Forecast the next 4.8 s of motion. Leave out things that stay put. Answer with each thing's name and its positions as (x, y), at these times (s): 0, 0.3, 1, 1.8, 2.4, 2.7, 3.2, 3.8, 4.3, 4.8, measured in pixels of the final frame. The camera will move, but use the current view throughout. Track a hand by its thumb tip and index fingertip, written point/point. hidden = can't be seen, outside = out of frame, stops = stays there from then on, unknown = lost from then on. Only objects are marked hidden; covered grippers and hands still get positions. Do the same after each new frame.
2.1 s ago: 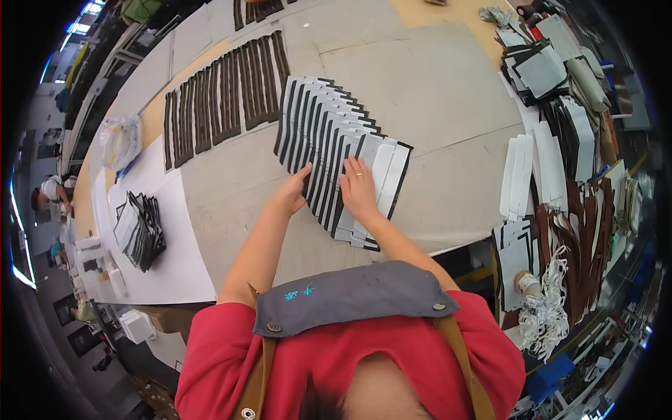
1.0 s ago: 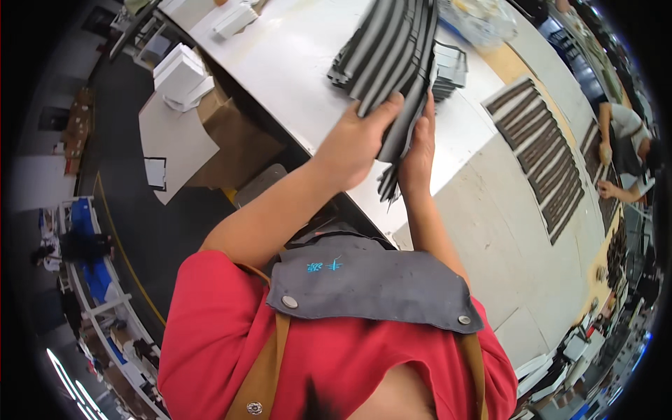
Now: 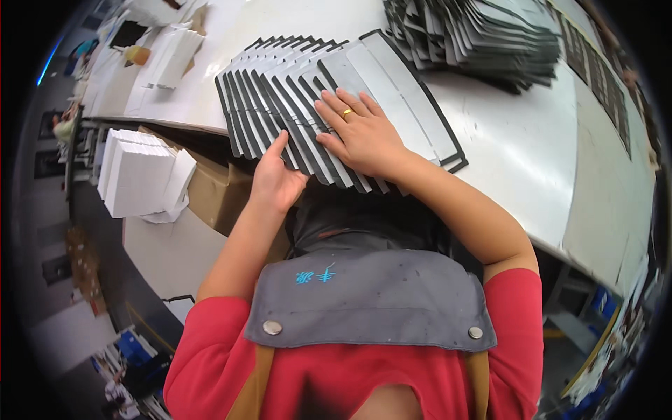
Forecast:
fanned stack of black-edged grey panels: (331, 110) (332, 116) (340, 125) (353, 132) (355, 130) (354, 130) stops
left hand: (280, 131)/(302, 125) (307, 173)/(319, 198) (362, 85)/(365, 66) (377, 89)/(385, 75) (370, 94)/(396, 79) (370, 96)/(394, 80) (368, 94)/(396, 76) (360, 76)/(366, 62) (367, 84)/(375, 70) (365, 88)/(380, 76)
right hand: (320, 140)/(321, 105) (336, 132)/(329, 107) (397, 55)/(392, 54) (409, 75)/(398, 72) (418, 85)/(404, 70) (419, 86)/(406, 70) (419, 87)/(407, 72) (398, 64)/(388, 55) (400, 69)/(390, 66) (406, 76)/(392, 72)

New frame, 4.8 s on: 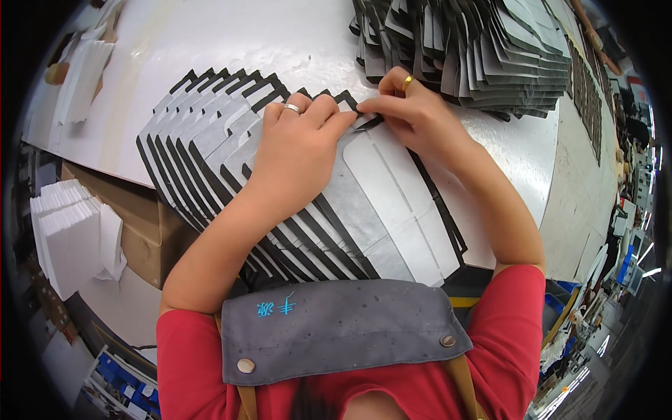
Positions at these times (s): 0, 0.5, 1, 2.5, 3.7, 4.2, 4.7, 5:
fanned stack of black-edged grey panels: (304, 184) (307, 185) (305, 183) (305, 169) (308, 179) stops
thick pile of grey and black panels: (462, 50) (462, 50) (462, 50) (467, 17) (366, 3) stops
left hand: (328, 134)/(350, 118) (322, 136)/(356, 112) (323, 136)/(357, 111) outside (303, 104)/(310, 87) (323, 126)/(331, 102) (316, 134)/(334, 115) (314, 133)/(343, 113)
right hand: (382, 114)/(364, 109) (392, 121)/(372, 101) (392, 126)/(371, 108) (509, 14)/outside (381, 86)/(371, 79) (368, 99)/(356, 97) (378, 109)/(354, 109) (378, 108)/(360, 97)

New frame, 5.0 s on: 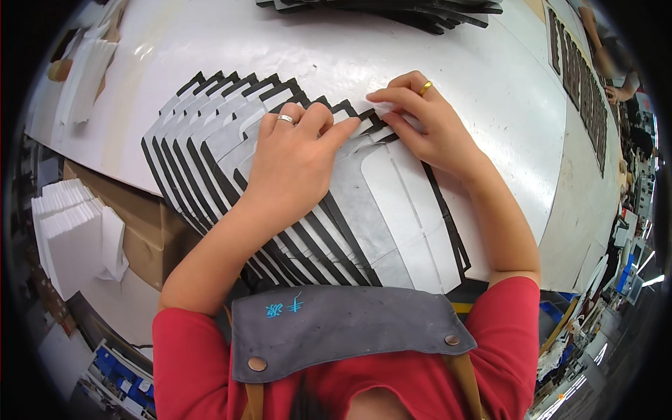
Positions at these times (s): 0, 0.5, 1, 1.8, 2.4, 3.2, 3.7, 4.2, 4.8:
fanned stack of black-edged grey panels: (310, 189) (307, 188) (303, 189) (301, 187) (302, 189) (303, 188) (304, 188) (298, 184) (296, 184)
left hand: (323, 144)/(352, 123) (321, 146)/(354, 123) (302, 136)/(312, 111) (305, 140)/(317, 123) (304, 142)/(325, 129) (298, 147)/(335, 120) (298, 145)/(333, 119) (290, 135)/(293, 111) (286, 138)/(301, 123)
right hand: (388, 119)/(370, 107) (390, 127)/(370, 116) (355, 106)/(339, 91) (358, 113)/(340, 112) (370, 128)/(352, 124) (383, 123)/(354, 111) (384, 128)/(352, 120) (330, 99)/(315, 88) (348, 115)/(318, 113)

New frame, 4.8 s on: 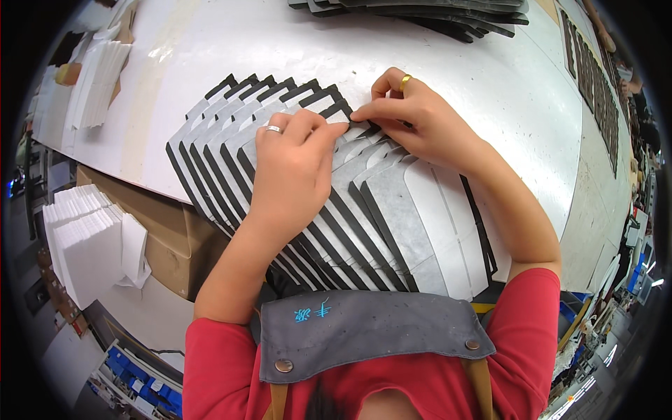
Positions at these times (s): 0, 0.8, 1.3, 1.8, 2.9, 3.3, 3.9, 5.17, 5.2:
left hand: (324, 144)/(340, 129) (325, 147)/(346, 129) (325, 147)/(346, 129) (302, 134)/(306, 112) (302, 142)/(328, 126) (303, 145)/(327, 126) (304, 141)/(329, 123) (293, 126)/(315, 110) (293, 127)/(315, 110)
right hand: (384, 121)/(357, 119) (396, 125)/(373, 112) (399, 131)/(368, 112) (356, 103)/(340, 91) (375, 121)/(346, 119) (377, 120)/(347, 108) (382, 123)/(354, 112) (362, 112)/(336, 106) (363, 113)/(337, 107)

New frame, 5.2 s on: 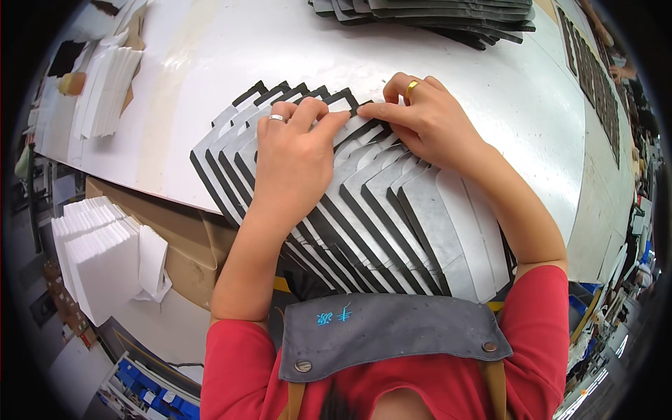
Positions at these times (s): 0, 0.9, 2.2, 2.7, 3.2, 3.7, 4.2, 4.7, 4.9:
fanned stack of black-edged grey panels: (352, 193) (353, 194) (361, 200) (364, 201) (365, 202) (361, 200) stops
left hand: (323, 134)/(346, 118) (324, 133)/(349, 116) (324, 141)/(345, 125) (323, 145)/(350, 126) (329, 145)/(352, 128) (306, 132)/(309, 113) (305, 136)/(318, 121) (307, 142)/(327, 127) (306, 143)/(328, 128)
right hand: (390, 121)/(366, 115) (394, 120)/(373, 111) (386, 119)/(358, 116) (393, 122)/(373, 108) (397, 125)/(368, 116) (345, 104)/(328, 88) (355, 114)/(330, 112) (376, 116)/(345, 105) (377, 118)/(349, 110)

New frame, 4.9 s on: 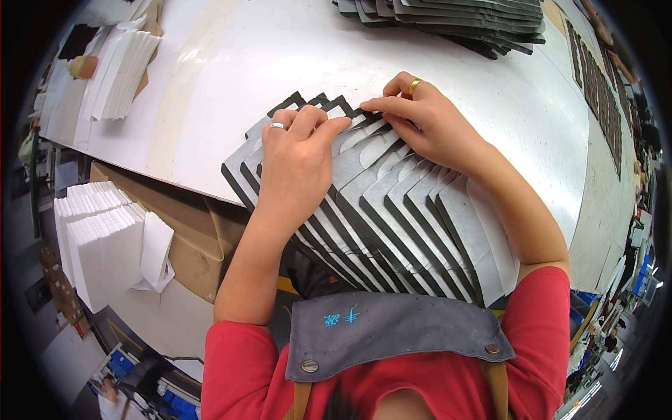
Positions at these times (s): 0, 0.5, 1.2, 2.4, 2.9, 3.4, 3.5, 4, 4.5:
left hand: (322, 138)/(345, 124) (323, 137)/(344, 124) (304, 129)/(314, 112) (306, 137)/(328, 121) (285, 122)/(287, 104) (288, 129)/(297, 112) (286, 129)/(301, 116) (286, 132)/(306, 120) (290, 136)/(311, 117)
right hand: (392, 119)/(366, 109) (393, 123)/(366, 115) (354, 106)/(332, 103) (374, 120)/(348, 112) (334, 93)/(320, 80) (340, 103)/(313, 99) (346, 106)/(316, 102) (359, 109)/(334, 100) (362, 113)/(331, 104)

